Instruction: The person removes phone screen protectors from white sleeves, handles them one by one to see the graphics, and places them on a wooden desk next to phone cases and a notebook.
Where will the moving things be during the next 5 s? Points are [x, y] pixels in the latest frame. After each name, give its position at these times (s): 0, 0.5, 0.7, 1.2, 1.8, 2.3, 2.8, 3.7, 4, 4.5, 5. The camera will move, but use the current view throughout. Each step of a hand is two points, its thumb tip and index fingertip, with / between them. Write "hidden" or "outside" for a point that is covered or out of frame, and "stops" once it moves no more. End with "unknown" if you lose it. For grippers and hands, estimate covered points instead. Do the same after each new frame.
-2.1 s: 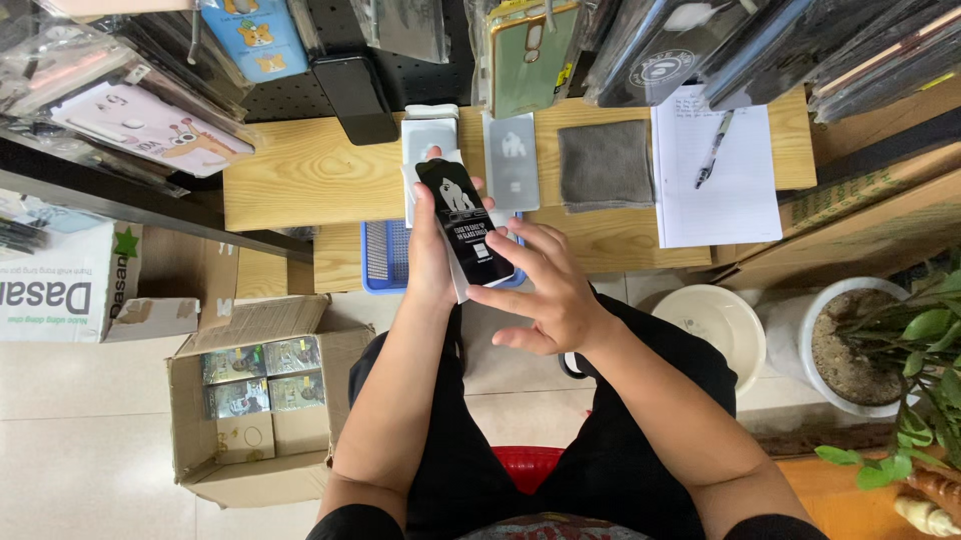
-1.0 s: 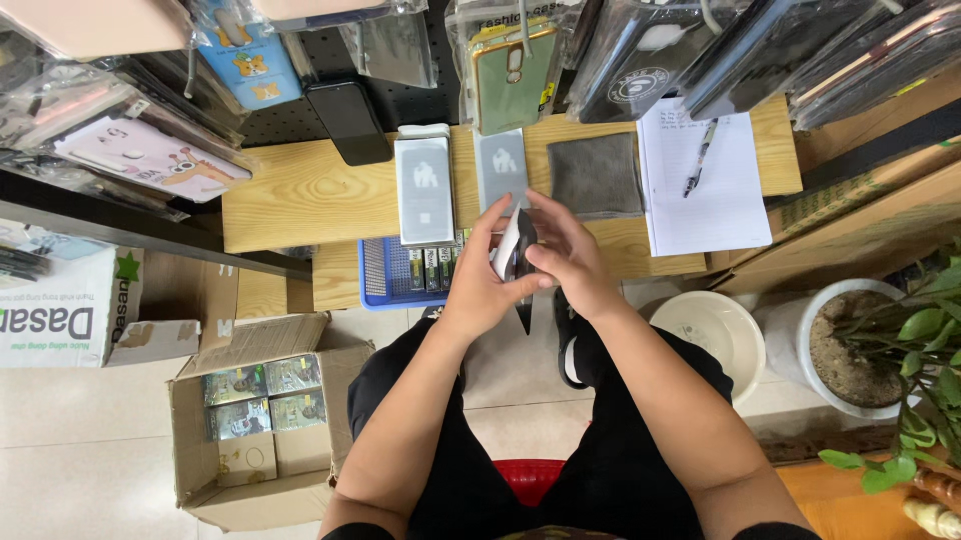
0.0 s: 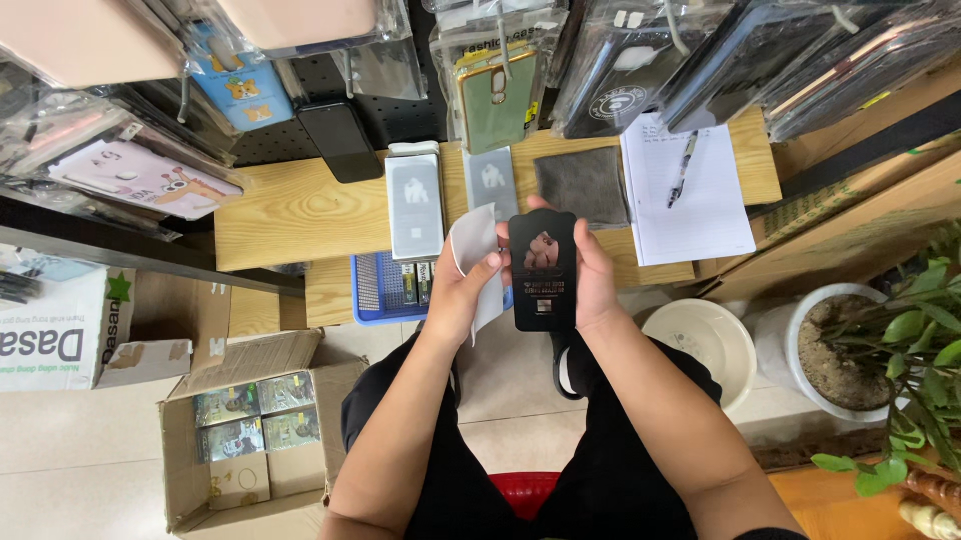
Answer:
black screen protector with gorilla graphic: [542, 270] [539, 273] [537, 277] [544, 276] [541, 266] [515, 257] [507, 265] [508, 267] [511, 267] [566, 274] [629, 242]
translucent white sleeve: [479, 270] [479, 272] [478, 277] [481, 273] [478, 253] [493, 289] [492, 307] [493, 310] [496, 311] [520, 300] [516, 300]
left hand: [505, 258]/[497, 227] [509, 259]/[503, 235] [506, 261]/[502, 241] [517, 265]/[508, 240] [507, 264]/[487, 231] [502, 263]/[517, 235] [479, 252]/[529, 252] [483, 257]/[532, 254] [489, 255]/[535, 254] [528, 267]/[548, 275] [524, 292]/[523, 295]
right hand: [583, 227]/[532, 204] [580, 229]/[531, 210] [578, 231]/[525, 212] [586, 237]/[531, 213] [573, 225]/[534, 198] [555, 239]/[545, 208] [548, 262]/[547, 218] [548, 264]/[546, 220] [549, 257]/[547, 212] [609, 251]/[557, 213] [701, 203]/[637, 170]

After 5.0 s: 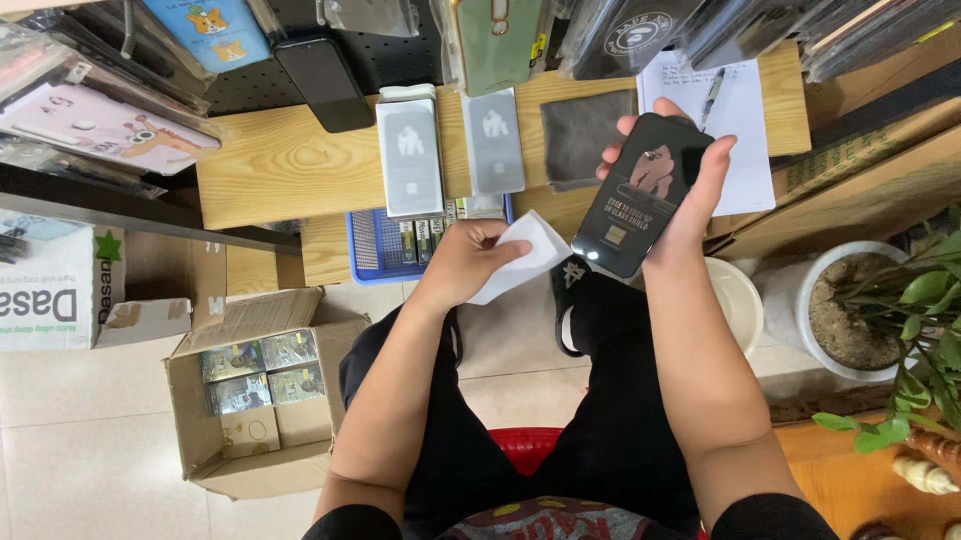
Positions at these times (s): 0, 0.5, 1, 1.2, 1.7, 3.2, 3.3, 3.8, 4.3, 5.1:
black screen protector with gorilla graphic: [643, 197] [604, 201] [537, 246] [532, 241] [522, 248] [508, 190] [507, 188] [501, 181] [500, 183] [509, 195]
translucent white sleeve: [518, 260] [546, 298] [535, 264] [529, 256] [522, 248] [508, 190] [507, 188] [501, 181] [500, 183] [509, 195]
left hand: [526, 251]/[525, 254] [567, 288]/[564, 284] [535, 241]/[539, 237] [529, 232]/[536, 229] [523, 224]/[526, 227] [500, 210]/[463, 199] [486, 209]/[460, 198] [459, 199]/[448, 188] [448, 185]/[451, 177] [505, 211]/[458, 201]
right hand: [728, 152]/[655, 114] [682, 150]/[611, 127] [558, 196]/[524, 186] [563, 200]/[543, 183] [540, 217]/[527, 203] [518, 205]/[561, 200] [525, 198]/[551, 191] [538, 189]/[544, 188] [536, 195]/[545, 181] [511, 212]/[555, 208]

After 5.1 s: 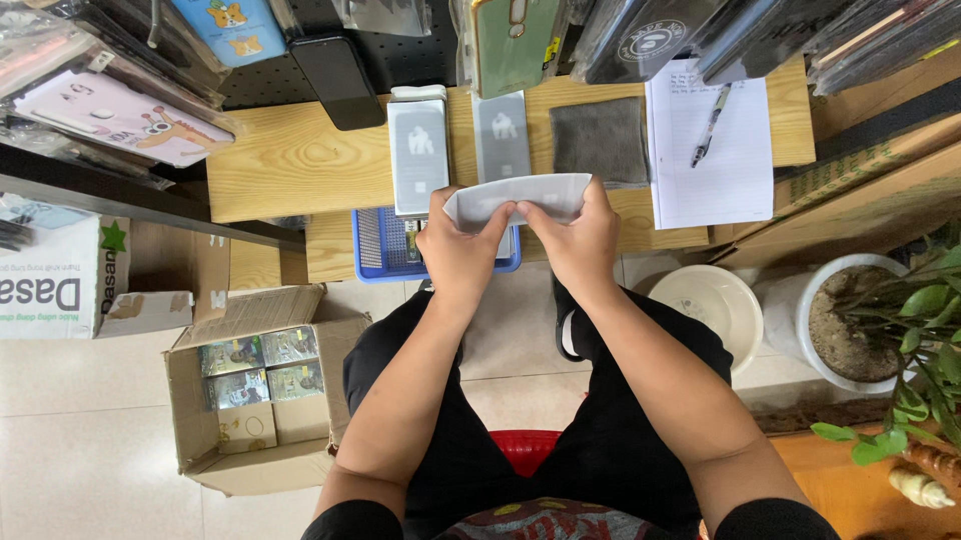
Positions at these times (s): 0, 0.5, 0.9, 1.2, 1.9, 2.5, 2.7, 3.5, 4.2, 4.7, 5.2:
black screen protector with gorilla graphic: [518, 198] [511, 193] [508, 185] [506, 168] [419, 157] stops
translucent white sleeve: [518, 198] [511, 193] [508, 185] [506, 168] [419, 157] stops
black screen protector with gorilla graphic: [502, 139] [502, 139] [502, 139] [502, 139] [502, 139] [502, 139] [502, 139] [502, 139] [538, 168] [522, 178] [482, 231]
translucent white sleeve: [502, 139] [502, 139] [502, 139] [502, 139] [502, 139] [502, 139] [502, 139] [502, 139] [538, 168] [522, 178] [482, 231]
left hand: [513, 214]/[467, 203] [492, 207]/[465, 193] [467, 200]/[459, 194] [460, 190]/[433, 166] [405, 187]/[405, 169] [416, 200]/[413, 175] [429, 201]/[416, 177] [520, 201]/[515, 224] [519, 215]/[527, 221] [470, 204]/[493, 198] [426, 197]/[537, 206]
right hand: [519, 215]/[563, 212] [539, 201]/[558, 198] [550, 191]/[553, 193] [558, 192]/[557, 186] [497, 250]/[493, 228] [498, 273]/[494, 243] [499, 278]/[493, 244] [530, 236]/[543, 223] [551, 199]/[568, 192] [536, 215]/[533, 229] [515, 314]/[502, 305]

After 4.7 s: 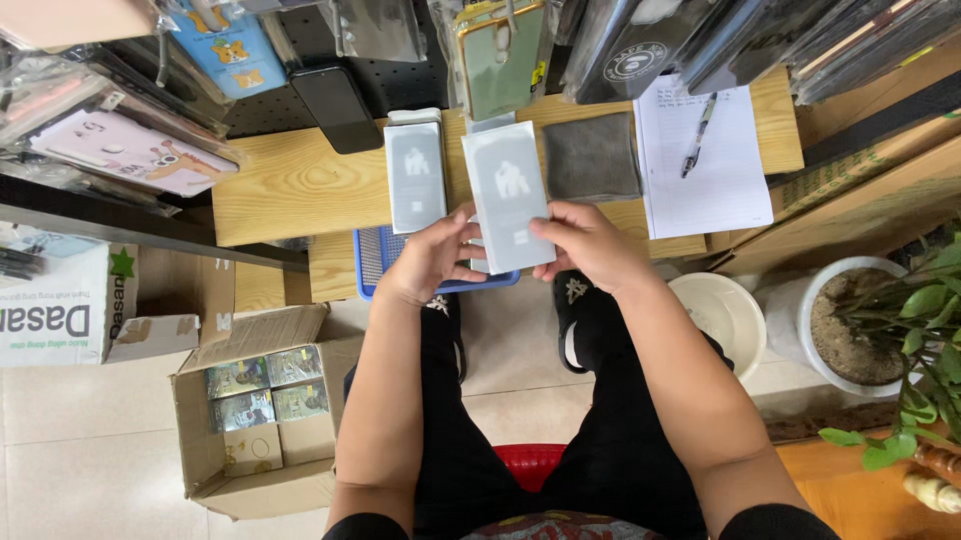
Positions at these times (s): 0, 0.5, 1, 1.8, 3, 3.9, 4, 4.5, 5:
black screen protector with gorilla graphic: [509, 197] [476, 245] [489, 237] [551, 259] [525, 272] [462, 239] [449, 232] [475, 244] [498, 257]
translucent white sleeve: [509, 197] [476, 245] [489, 246] [542, 293] [518, 282] [459, 252] [443, 250] [470, 256] [489, 265]
left hand: [465, 221]/[488, 214] [422, 216]/[530, 220] [448, 210]/[543, 229] [521, 237]/[593, 266] [500, 222]/[569, 242] [420, 202]/[487, 195] [407, 196]/[482, 187] [437, 202]/[503, 199] [475, 215]/[529, 219]
right hand: [530, 230]/[528, 243] [512, 326]/[500, 318] [490, 303]/[497, 290] [608, 218]/[549, 172] [563, 212]/[523, 191] [484, 326]/[452, 275] [471, 345]/[438, 294] [500, 309]/[468, 264] [541, 250]/[518, 200]

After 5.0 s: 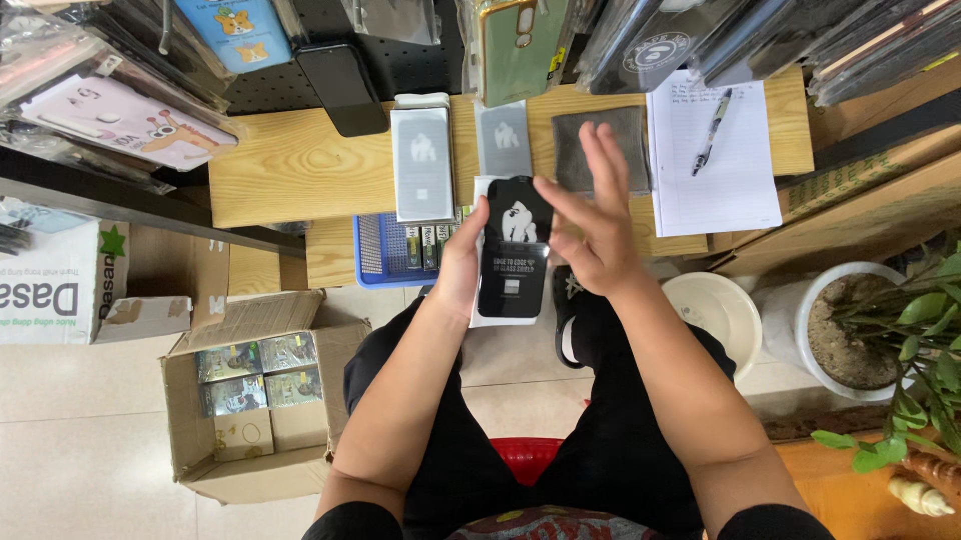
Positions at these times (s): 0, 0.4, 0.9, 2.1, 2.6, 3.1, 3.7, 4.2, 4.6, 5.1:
black screen protector with gorilla graphic: [515, 247] [468, 217] [510, 244] [499, 235] [526, 264] [520, 251] [514, 239] [474, 217] [431, 202] [438, 202]
translucent white sleeve: [505, 255] [459, 232] [500, 269] [490, 250] [512, 269] [510, 260] [506, 257] [466, 233] [429, 220] [436, 220]
left hand: [488, 204]/[541, 210] [415, 163]/[501, 166] [486, 194]/[539, 200] [474, 187]/[530, 191] [525, 224]/[561, 231] [501, 206]/[539, 205] [486, 201]/[529, 194] [431, 190]/[494, 173] [384, 183]/[439, 156] [383, 182]/[401, 142]
right hand: [556, 242]/[534, 190] [475, 352]/[443, 303] [515, 299]/[485, 250] [499, 319]/[465, 265] [551, 259]/[528, 199] [537, 253]/[526, 183] [551, 237]/[546, 172] [526, 265]/[504, 209] [515, 289]/[479, 243] [485, 332]/[456, 278]

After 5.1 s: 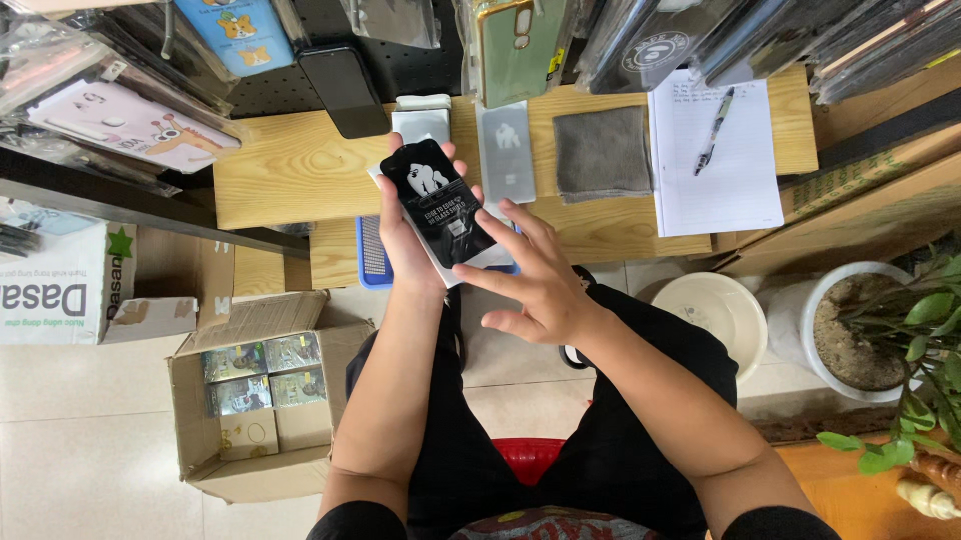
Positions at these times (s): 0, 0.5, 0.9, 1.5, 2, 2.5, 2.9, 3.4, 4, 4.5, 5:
black screen protector with gorilla graphic: [437, 204] [442, 206] [434, 204] [455, 208] [464, 211] [530, 252] [533, 246] [540, 220] [570, 224] stops
translucent white sleeve: [435, 222] [440, 225] [437, 227] [442, 225] [444, 225] [505, 252] [510, 243] [495, 238] [507, 241] [513, 252] [514, 257]
left hand: [382, 184]/[400, 144] [382, 183]/[409, 147] [374, 184]/[406, 150] [401, 181]/[414, 152] [423, 178]/[423, 154] [506, 215]/[523, 178] [534, 226]/[527, 179] [486, 213]/[491, 163] [515, 221]/[535, 193] [518, 219]/[539, 223] [519, 218]/[529, 241]
right hand: [484, 333]/[454, 280] [501, 306]/[475, 261] [510, 294]/[491, 243] [497, 325]/[474, 274] [502, 329]/[474, 277] [555, 266]/[514, 226] [545, 239]/[546, 174] [553, 216]/[535, 172] [619, 215]/[550, 204] [610, 200]/[560, 191] [601, 213]/[551, 197]

